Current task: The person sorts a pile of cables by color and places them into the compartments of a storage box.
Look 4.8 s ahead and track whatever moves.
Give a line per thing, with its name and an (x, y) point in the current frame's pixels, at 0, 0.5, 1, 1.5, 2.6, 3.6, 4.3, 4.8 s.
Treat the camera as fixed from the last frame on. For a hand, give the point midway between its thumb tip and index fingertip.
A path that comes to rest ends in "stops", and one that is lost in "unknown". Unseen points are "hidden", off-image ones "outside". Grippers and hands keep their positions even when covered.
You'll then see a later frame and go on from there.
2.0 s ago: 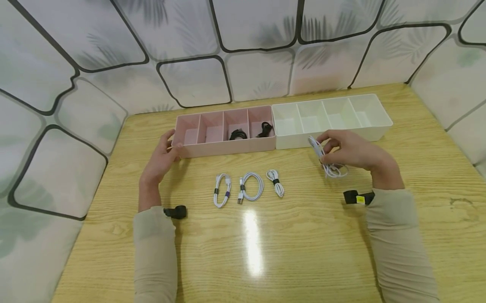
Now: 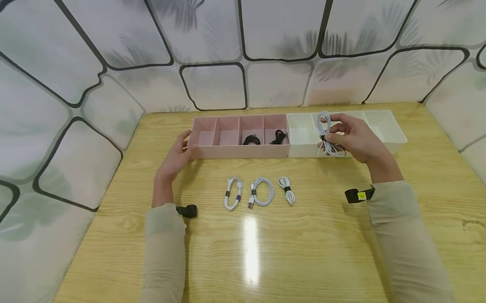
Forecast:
large bundled white cable: (327, 136) (320, 128) (306, 128) (303, 128) (296, 131) stops
right hand: (324, 128) (317, 119) (303, 119) (299, 122) (296, 125) (302, 122) (307, 115) (311, 115)

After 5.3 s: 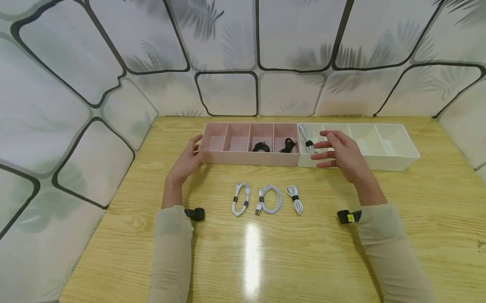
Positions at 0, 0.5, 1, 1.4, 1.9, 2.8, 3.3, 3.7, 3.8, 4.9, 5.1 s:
right hand: (323, 132) (327, 139) (319, 149) (313, 155) (307, 165) (298, 183) (295, 188) (292, 189) (292, 189) (294, 188) (294, 185)

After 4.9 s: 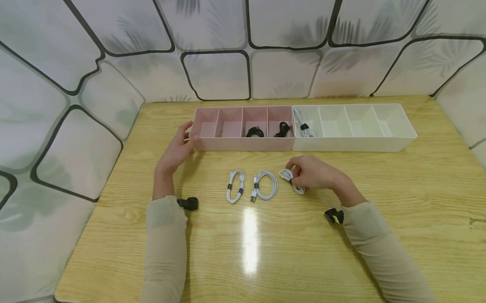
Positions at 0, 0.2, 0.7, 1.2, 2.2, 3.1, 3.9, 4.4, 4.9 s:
small bundled white cable: (292, 181) (292, 178) (296, 170) (304, 161) (334, 139) (357, 114) (354, 117) (354, 118) (326, 131)
right hand: (289, 175) (289, 172) (294, 164) (303, 155) (334, 133) (359, 110) (357, 114) stops

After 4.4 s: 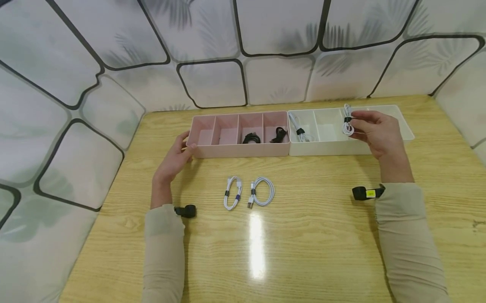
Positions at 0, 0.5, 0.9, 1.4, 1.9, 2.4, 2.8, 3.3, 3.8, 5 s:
small bundled white cable: (348, 120) (321, 135) stops
right hand: (351, 116) (351, 117) (353, 115) (354, 115) (353, 116) (348, 117) (341, 119) (331, 124) (320, 132) (275, 167)

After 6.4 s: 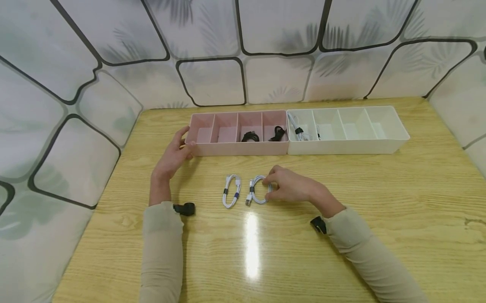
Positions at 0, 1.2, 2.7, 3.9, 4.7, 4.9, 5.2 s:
round coiled white USB cable: (260, 189) (267, 182) (301, 150) (352, 115) (370, 117) (368, 120) (367, 120)
right hand: (263, 191) (267, 170) (304, 143) (356, 114) (374, 115) (373, 118) (372, 119)

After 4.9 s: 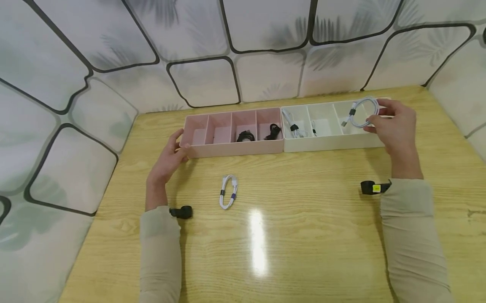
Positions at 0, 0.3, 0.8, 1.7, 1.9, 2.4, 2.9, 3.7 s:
round coiled white USB cable: (364, 113) (363, 113) (353, 119) (348, 129) (348, 129) (348, 129) (348, 129) hidden
right hand: (369, 111) (367, 112) (362, 112) (365, 110) (366, 110) (361, 110) (358, 105) (338, 106)

